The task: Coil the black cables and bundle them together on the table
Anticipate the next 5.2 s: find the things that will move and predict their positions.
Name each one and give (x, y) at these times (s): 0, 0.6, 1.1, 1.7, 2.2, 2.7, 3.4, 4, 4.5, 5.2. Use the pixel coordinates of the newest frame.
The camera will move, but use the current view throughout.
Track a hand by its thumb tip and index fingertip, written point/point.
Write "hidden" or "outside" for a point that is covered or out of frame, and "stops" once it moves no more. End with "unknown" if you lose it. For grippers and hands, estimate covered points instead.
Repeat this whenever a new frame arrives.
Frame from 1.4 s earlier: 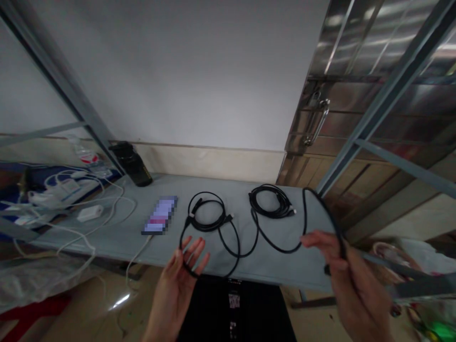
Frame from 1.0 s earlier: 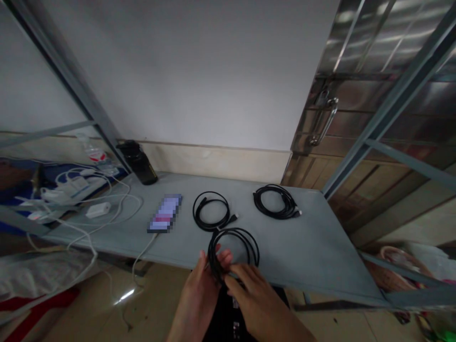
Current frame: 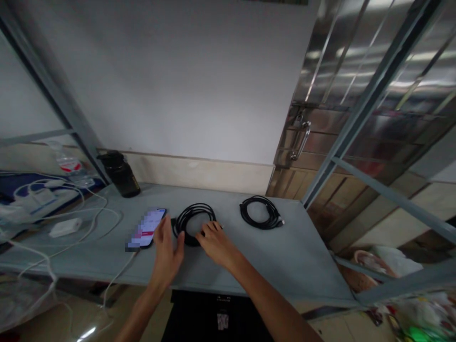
thick black cable: (261, 212) (260, 208) (274, 192) (273, 202) (291, 213) (302, 209) (304, 199) (312, 144) (310, 153) (314, 171)
left hand: (188, 232)/(180, 218) (201, 233)/(201, 220) (199, 235)/(200, 219) (234, 234)/(240, 216) (263, 236)/(262, 227) (262, 212)/(262, 213) (254, 204)/(257, 201) (266, 201)/(263, 189) (263, 187)/(266, 189) (257, 229)/(265, 232)
right hand: (202, 239)/(199, 239) (257, 222)/(257, 221) (286, 186)/(283, 192) (282, 196)/(280, 202) (301, 204)/(300, 216) (320, 209)/(312, 217) (328, 185)/(318, 192) (371, 81)/(349, 101) (357, 102)/(346, 121) (347, 129)/(341, 137)

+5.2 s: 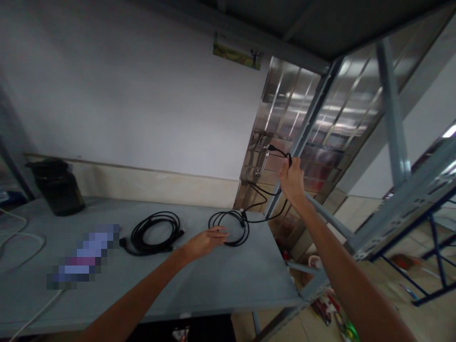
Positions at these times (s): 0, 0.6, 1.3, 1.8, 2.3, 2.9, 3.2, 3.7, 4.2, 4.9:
thick black cable: (265, 188) (255, 179) (189, 251) (199, 227) (220, 212) (172, 268) (167, 275) (165, 257) (155, 235) (161, 228)
left hand: (221, 243)/(229, 246) (217, 236)/(224, 231) (163, 202)/(180, 199) unknown
right hand: (283, 158)/(283, 163) (277, 165)/(275, 171) (252, 208)/(249, 217) (306, 203)/(309, 218) unknown

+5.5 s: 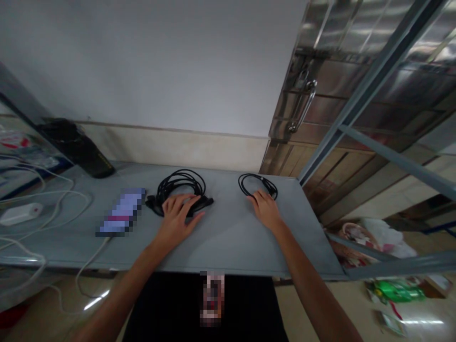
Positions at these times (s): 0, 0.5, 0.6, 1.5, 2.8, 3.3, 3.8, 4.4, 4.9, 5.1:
thin black cable: (258, 186) (262, 184) (262, 185) (256, 189) (256, 189) (256, 189) (256, 189) (254, 188) (249, 180) (242, 178)
left hand: (202, 212)/(202, 199) (207, 204)/(207, 193) (196, 204)/(194, 193) (170, 194)/(166, 184) (168, 194)/(170, 186) (168, 196)/(171, 186) (154, 195)/(161, 186) (181, 198)/(182, 190) (239, 179)/(240, 174) (233, 180)/(233, 173)
right hand: (249, 197)/(252, 201) (256, 194)/(257, 198) (254, 194)/(256, 198) (211, 219)/(216, 199) (181, 217)/(181, 203) (186, 204)/(189, 188) (222, 179)/(231, 175) (236, 187)/(239, 186) (240, 170)/(239, 171) (234, 172)/(232, 171)

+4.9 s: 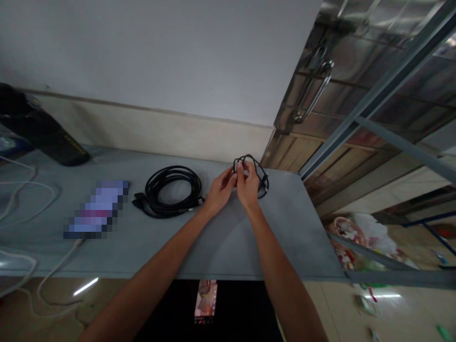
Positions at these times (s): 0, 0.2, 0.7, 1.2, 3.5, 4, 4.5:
thin black cable: (251, 176) (243, 172) (229, 165) (245, 149) (231, 124) (268, 156) (277, 161)
left hand: (239, 174)/(239, 168) (232, 175)/(232, 166) (219, 169)/(220, 165) (214, 163)/(215, 163) unknown
right hand: (240, 163)/(239, 164) (234, 165)/(230, 164) (227, 147)/(227, 153) unknown

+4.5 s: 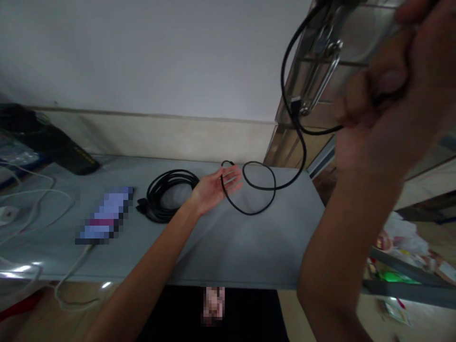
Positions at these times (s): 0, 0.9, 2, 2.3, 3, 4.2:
thin black cable: (278, 161) (245, 192) (241, 191) (238, 187) (238, 187) (236, 167)
left hand: (225, 168)/(233, 166) (220, 171)/(233, 178) (218, 165)/(227, 174) (215, 163)/(223, 171) (216, 168)/(224, 187) (249, 195)/(238, 179)

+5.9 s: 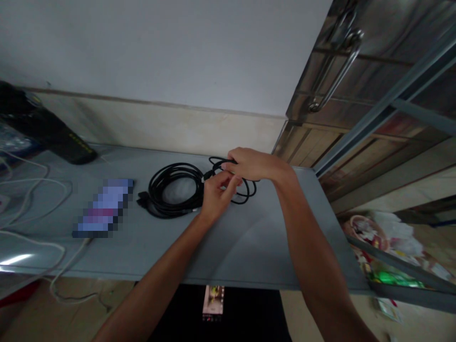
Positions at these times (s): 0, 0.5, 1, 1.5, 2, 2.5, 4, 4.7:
thin black cable: (232, 180) (251, 184) (255, 184) (250, 185) (202, 180) (166, 177) (151, 182) (170, 186)
left hand: (240, 175)/(238, 186) (233, 172)/(235, 160) (239, 174)/(236, 176) (232, 165)/(228, 171) (177, 154)/(164, 176) (148, 151)/(142, 171) (151, 191)/(162, 190) (134, 185)/(144, 189)
right hand: (224, 167)/(235, 174) (229, 167)/(244, 174) (223, 169)/(247, 176) (227, 169)/(247, 175) (199, 175)/(213, 174) (160, 160)/(180, 168) (179, 178)/(190, 198) (184, 183)/(194, 197)

